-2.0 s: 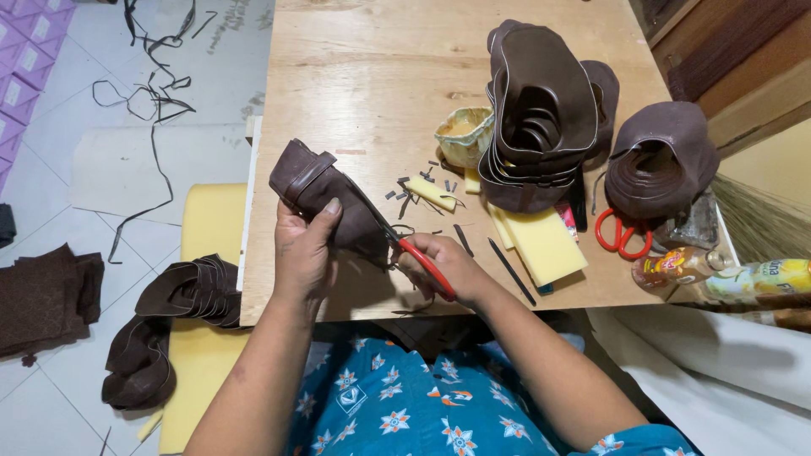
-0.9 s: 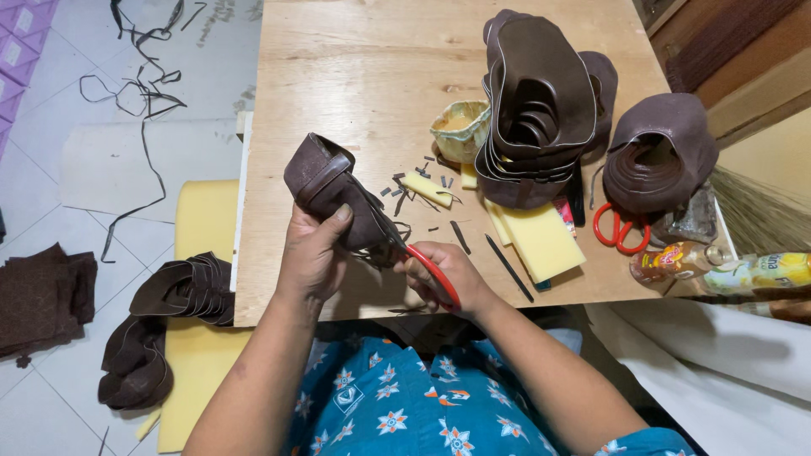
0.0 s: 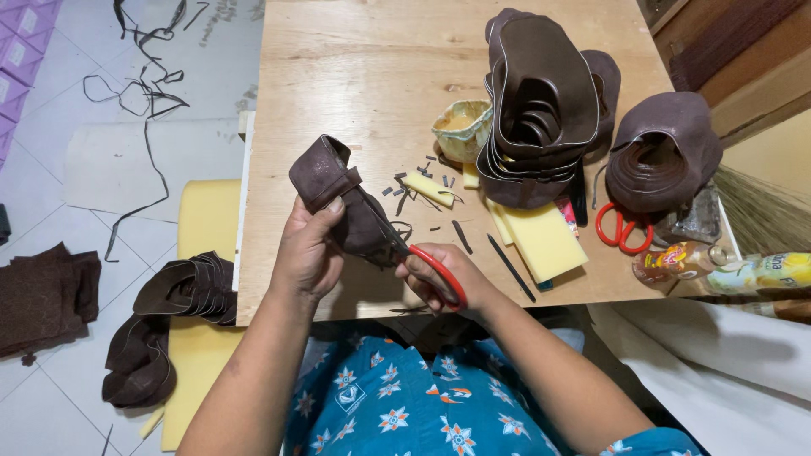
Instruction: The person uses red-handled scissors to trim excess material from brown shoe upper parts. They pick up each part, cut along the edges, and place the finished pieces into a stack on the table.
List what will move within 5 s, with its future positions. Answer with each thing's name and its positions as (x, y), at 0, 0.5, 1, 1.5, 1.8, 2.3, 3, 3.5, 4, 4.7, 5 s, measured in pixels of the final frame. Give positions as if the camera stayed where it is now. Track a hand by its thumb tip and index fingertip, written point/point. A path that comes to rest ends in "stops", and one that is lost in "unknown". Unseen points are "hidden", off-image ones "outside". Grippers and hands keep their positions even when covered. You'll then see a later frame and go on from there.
red-handled scissors with long dark blades: (412, 252) (409, 244) (412, 254) (415, 252) (417, 252) (418, 254) (412, 246) (413, 241) (415, 232) (415, 249) (420, 245)
brown leather shoe upper: (340, 199) (331, 196) (343, 200) (354, 211) (356, 212) (360, 214) (362, 210) (347, 193) (348, 199) (348, 163) (348, 169)
left hand: (341, 195)/(336, 164) (322, 188)/(332, 165) (338, 198)/(333, 165) (357, 206)/(349, 175) (363, 208)/(352, 175) (368, 212)/(355, 178) (374, 224)/(361, 178) (356, 203)/(344, 162) (352, 205)/(343, 168) (371, 226)/(375, 209) (369, 229)/(381, 221)
right hand: (408, 260)/(402, 276) (410, 251)/(401, 269) (409, 262)/(402, 276) (413, 257)/(403, 276) (418, 257)/(405, 279) (421, 259)/(405, 278) (408, 255)/(410, 273) (411, 262)/(405, 254) (406, 251)/(418, 256) (419, 260)/(429, 239) (423, 256)/(433, 237)

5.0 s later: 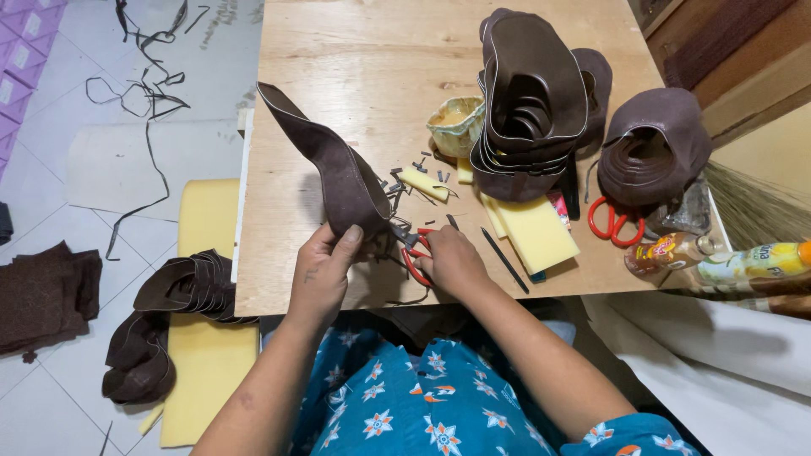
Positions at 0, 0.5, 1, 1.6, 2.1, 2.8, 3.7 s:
brown leather shoe upper: (338, 171) (351, 182) (481, 100) (521, 86) hidden hidden hidden
tall nested stack of brown shoe uppers: (527, 110) (527, 110) (527, 110) (518, 112) (538, 92) (375, 106) (58, 155)
left hand: (359, 229)/(371, 222) (368, 230)/(381, 233) (420, 229)/(409, 182) (406, 228)/(395, 211) (395, 224)/(396, 209) (368, 187)/(373, 159) (61, 167)/(75, 169)
right hand: (414, 256)/(425, 238) (407, 255)/(415, 217) (485, 188)/(481, 172) (472, 191)/(495, 129) (485, 163)/(518, 136) (387, 217)/(383, 190) (256, 183)/(248, 141)

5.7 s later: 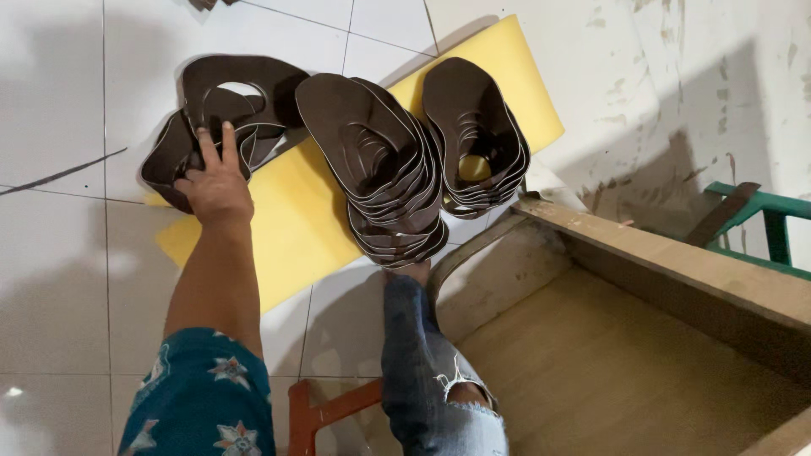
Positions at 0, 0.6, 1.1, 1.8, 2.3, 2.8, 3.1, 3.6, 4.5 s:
small nested bunch of brown shoe uppers: (218, 127) (122, 134) hidden hidden hidden hidden hidden hidden hidden
left hand: (236, 180)/(222, 103) (216, 232)/(157, 190) outside outside outside outside outside outside outside

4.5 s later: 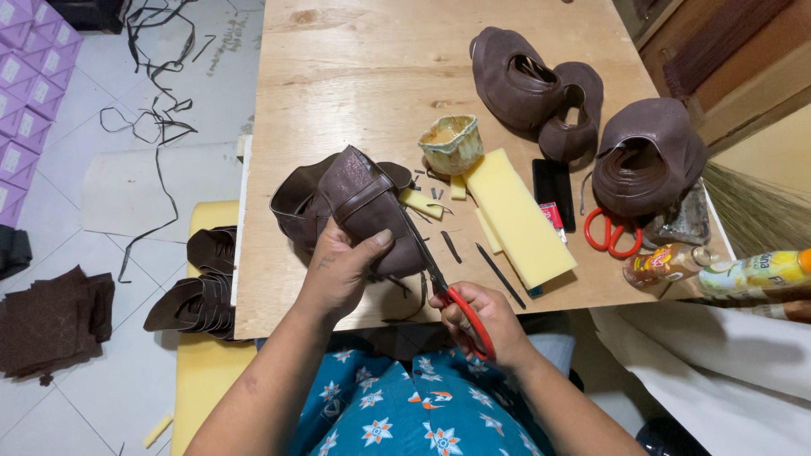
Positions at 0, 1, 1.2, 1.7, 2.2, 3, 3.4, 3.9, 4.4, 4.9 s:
red-handled scissors with long dark blades: (447, 293) (443, 297) (443, 295) (480, 237) (435, 261) (434, 284) (428, 273) (427, 272) (428, 270) (428, 266)
brown leather shoe upper: (371, 209) (372, 207) (370, 205) (388, 218) (381, 208) (356, 210) (362, 213) (371, 219) (377, 224) (381, 228)
left hand: (387, 236)/(383, 203) (378, 235)/(379, 206) (379, 234)/(380, 205) (388, 244)/(401, 218) (407, 249)/(408, 229) (364, 224)/(356, 194) (373, 227)/(365, 194) (378, 226)/(363, 191) (387, 235)/(370, 196) (398, 243)/(381, 199)
right hand: (448, 305)/(433, 305) (454, 303)/(430, 318) (449, 305)/(430, 318) (447, 270)/(458, 240) (418, 271)/(436, 242) (430, 301)/(429, 306) (427, 284)/(417, 294) (429, 281)/(415, 295) (423, 281)/(423, 297) (422, 281)/(422, 291)

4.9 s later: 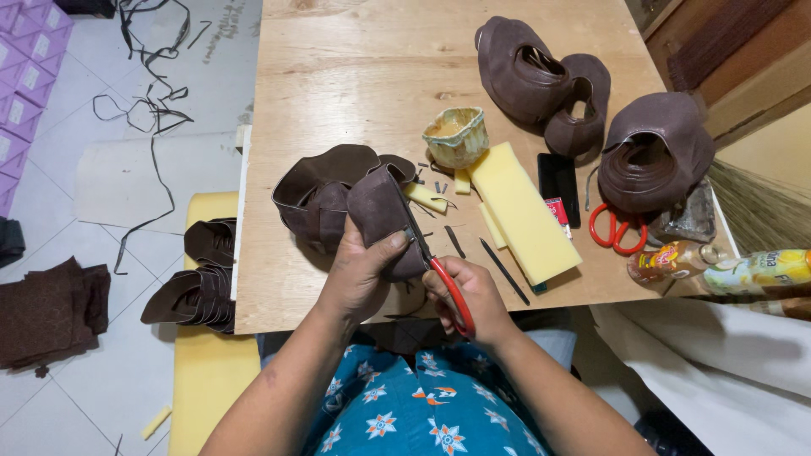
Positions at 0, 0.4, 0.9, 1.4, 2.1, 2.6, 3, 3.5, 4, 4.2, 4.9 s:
red-handled scissors with long dark blades: (431, 261) (449, 259) (449, 265) (486, 233) (375, 123) (416, 207) (446, 238) (430, 278) (428, 283) (448, 258) (447, 245)
small nested bunch of brown shoe uppers: (319, 196) (319, 196) (319, 196) (319, 196) (321, 197) (300, 198) stops
brown leather shoe upper: (385, 222) (388, 217) (393, 208) (422, 209) (343, 87) (354, 106) stops
brown leather shoe upper: hidden hidden hidden hidden hidden (354, 177) (354, 201) (357, 214) (361, 218) (364, 220) (343, 211)
left hand: (402, 238)/(385, 192) (400, 230)/(389, 186) (413, 221)/(403, 180) (420, 262)/(429, 220) (333, 217)/(313, 179) (350, 239)/(316, 218) (369, 251)/(369, 224) (360, 250)/(367, 220) (364, 247)/(369, 217) (372, 263)/(374, 222) (355, 243)/(335, 191)
right hand: (426, 277)/(426, 287) (440, 277)/(431, 270) (441, 286)/(438, 275) (453, 276)/(466, 242) (370, 139)/(373, 102) (386, 233)/(402, 203) (433, 269)/(434, 238) (430, 306)/(420, 282) (425, 304)/(420, 295) (432, 287)/(435, 265) (434, 279)/(439, 243)

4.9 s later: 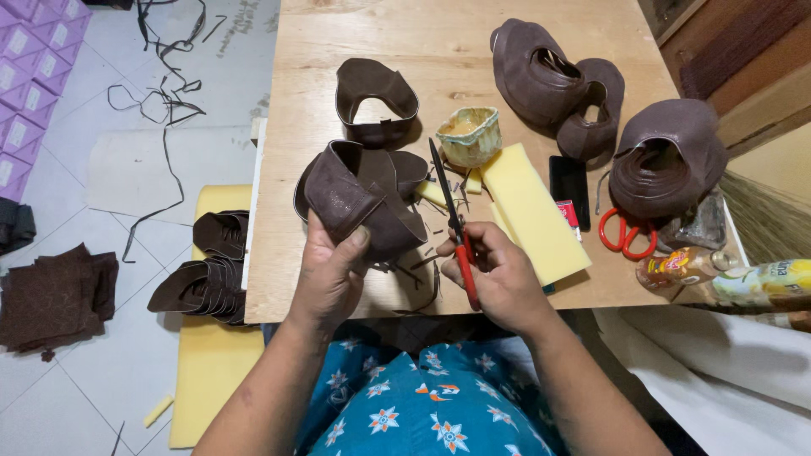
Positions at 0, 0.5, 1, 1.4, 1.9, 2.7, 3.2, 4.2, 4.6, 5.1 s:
red-handled scissors with long dark blades: (459, 241) (442, 278) (442, 279) (441, 280) (437, 279) (435, 280) (428, 271) (478, 198) (374, 50) (352, 146)
brown leather shoe upper: (360, 203) (351, 197) (351, 196) (361, 200) (372, 212) (375, 220) (376, 221) (389, 161) outside (346, 71)
left hand: (370, 234)/(352, 183) (361, 222)/(349, 185) (362, 222)/(350, 185) (370, 232)/(363, 190) (363, 226)/(363, 188) (371, 234)/(372, 198) (378, 237)/(382, 203) (396, 262)/(384, 215) (298, 188)/(271, 177) (312, 193)/(283, 177)
right hand: (445, 273)/(451, 238) (448, 297)/(440, 299) (446, 295)/(436, 299) (448, 295)/(435, 301) (439, 294)/(429, 298) (437, 294)/(425, 301) (426, 288)/(425, 294) (443, 230)/(457, 197) (367, 70)/(375, 29) (348, 160)/(356, 132)

